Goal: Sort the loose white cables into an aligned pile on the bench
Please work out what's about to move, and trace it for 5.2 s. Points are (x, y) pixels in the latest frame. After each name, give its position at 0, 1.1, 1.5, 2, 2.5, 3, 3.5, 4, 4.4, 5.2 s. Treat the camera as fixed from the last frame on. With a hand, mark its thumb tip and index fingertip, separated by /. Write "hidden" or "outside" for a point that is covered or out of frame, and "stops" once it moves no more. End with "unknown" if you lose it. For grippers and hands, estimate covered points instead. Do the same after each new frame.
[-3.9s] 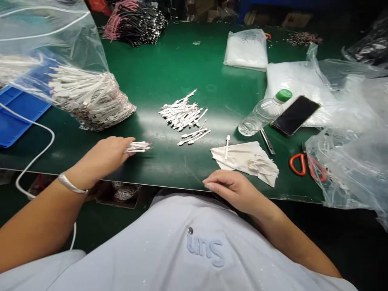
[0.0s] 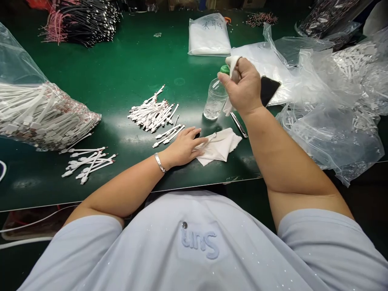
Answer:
small bunch of white cables: (89, 163) (89, 163) (89, 163) (89, 163) (89, 163) (89, 163) (89, 163) (89, 163) (94, 159) (105, 160)
crumpled white wiping cloth: (233, 73) (215, 147) (218, 143) (217, 143) (217, 142) (220, 149) (227, 152) stops
left hand: (202, 152)/(206, 141) (203, 152)/(203, 152) (203, 152)/(203, 152) (203, 151)/(204, 151) (202, 151)/(204, 151) (201, 141)/(203, 142) (214, 136)/(216, 140) (95, 171)/(93, 173) (101, 169)/(77, 145) (146, 146)/(138, 128)
right hand: (220, 74)/(225, 67) (220, 147)/(217, 152) (221, 145)/(218, 150) (218, 146)/(215, 151) (218, 146)/(215, 151) (219, 153)/(214, 154) (218, 157)/(222, 154) (215, 161)/(221, 142) (215, 160)/(221, 144) (216, 158)/(222, 145)

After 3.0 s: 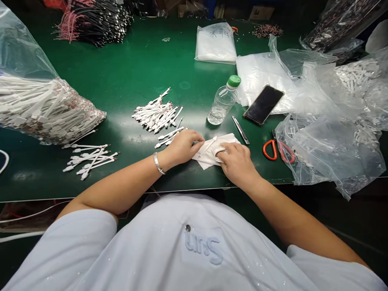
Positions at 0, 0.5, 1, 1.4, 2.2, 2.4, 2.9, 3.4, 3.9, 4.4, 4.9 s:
small bunch of white cables: (90, 160) (90, 160) (90, 160) (97, 155) (93, 158) stops
crumpled white wiping cloth: (221, 153) (229, 155) (228, 158) (228, 158) (226, 157) (224, 157) (223, 153) (227, 156) (223, 154) (237, 156) (237, 156)
large handful of white cables: hidden hidden hidden hidden hidden hidden hidden hidden (153, 107) (142, 108) (131, 99)
left hand: (203, 144)/(205, 145) (216, 140)/(218, 143) (96, 167)/(94, 169) (101, 166)/(79, 140) (148, 145)/(141, 127) (156, 120)/(153, 106) (164, 101)/(157, 100) unknown
right hand: (220, 157)/(215, 157) (218, 161)/(223, 158) (215, 164)/(223, 146) (215, 164)/(222, 148) (216, 162)/(224, 149) (217, 161)/(225, 149) (218, 157)/(222, 145) (219, 159)/(224, 148) (203, 153)/(201, 148) (142, 124)/(144, 118) (144, 118)/(148, 110)

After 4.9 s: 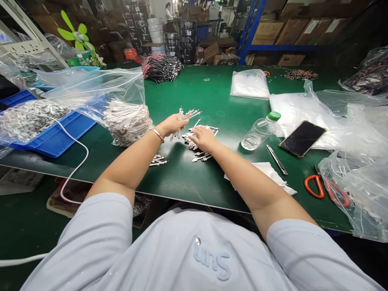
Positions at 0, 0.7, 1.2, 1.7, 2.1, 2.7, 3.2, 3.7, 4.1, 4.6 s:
large handful of white cables: (184, 120) (212, 158) (211, 158) (211, 160) (218, 160) (209, 164) (206, 165) (210, 163) (212, 158) (214, 155)
left hand: (189, 122)/(185, 127) (223, 162)/(215, 160) (222, 159)/(221, 156) (224, 162)/(222, 165) (237, 159)/(238, 165) (219, 153)/(222, 153) (222, 156)/(222, 160) (221, 153)/(225, 156) (208, 141)/(220, 150) (215, 151)/(218, 148)
right hand: (189, 135)/(192, 129) (202, 163)/(214, 128) (215, 148)/(204, 142) (218, 158)/(212, 145) (211, 178)/(202, 168) (201, 172)/(194, 178) (202, 178)/(194, 177) (199, 179)/(197, 179) (204, 174)/(201, 172) (207, 164)/(204, 164)

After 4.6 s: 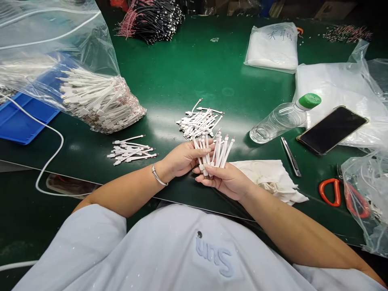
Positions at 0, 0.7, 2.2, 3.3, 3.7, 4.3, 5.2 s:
large handful of white cables: (212, 154) (207, 161) (201, 160) (200, 153) (202, 153) (204, 152) (205, 151)
left hand: (214, 149)/(219, 142) (217, 153)/(220, 152) (210, 147)/(214, 147) (202, 138)/(207, 137) (200, 138)/(206, 136) (201, 137)/(208, 135) (201, 136)/(209, 132)
right hand: (202, 167)/(198, 163) (200, 180)/(192, 173) (205, 155)/(206, 163) (209, 155)/(209, 162) (210, 154)/(207, 161) (203, 164)/(205, 164) (205, 163)/(205, 163)

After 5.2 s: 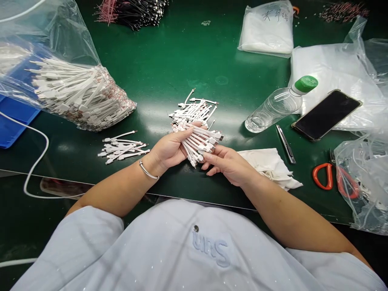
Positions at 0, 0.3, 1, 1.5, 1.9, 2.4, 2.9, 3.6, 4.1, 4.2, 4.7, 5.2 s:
large handful of white cables: (199, 144) (201, 145) (200, 142) (200, 141) (201, 143) (201, 143) (203, 144) (200, 144) (212, 160) (215, 161) (208, 153) (208, 151)
left hand: (194, 129)/(203, 124) (197, 131)/(204, 125) (194, 127)/(204, 123) (194, 126)/(203, 122) (196, 128)/(205, 124) (195, 127)/(206, 124) (199, 129)/(210, 124) (196, 130)/(205, 127) (218, 182)/(233, 164) (221, 192)/(233, 159) (184, 128)/(174, 103) (181, 116)/(201, 126)
right hand: (200, 156)/(199, 156) (200, 154)/(199, 155) (197, 161)/(198, 163) (199, 159)/(203, 162) (196, 162)/(198, 163) (196, 162)/(197, 163) (185, 176)/(194, 178) (190, 195)/(194, 196) (221, 153)/(192, 156) (206, 174)/(190, 157) (199, 177)/(190, 168) (198, 173)/(191, 162)

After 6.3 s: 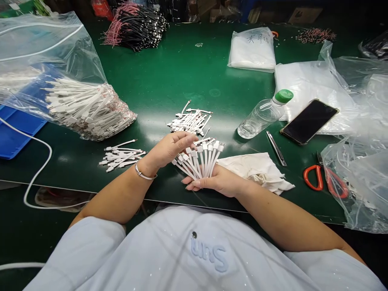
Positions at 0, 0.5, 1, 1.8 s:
large handful of white cables: (200, 160) (202, 159) (205, 154) (188, 196)
left hand: (197, 132)/(200, 141) (196, 133)/(194, 144) (198, 142)/(195, 132) (183, 194)/(187, 181)
right hand: (193, 186)/(186, 174) (195, 179)/(188, 173) (195, 174)/(192, 169) (183, 209)/(196, 212)

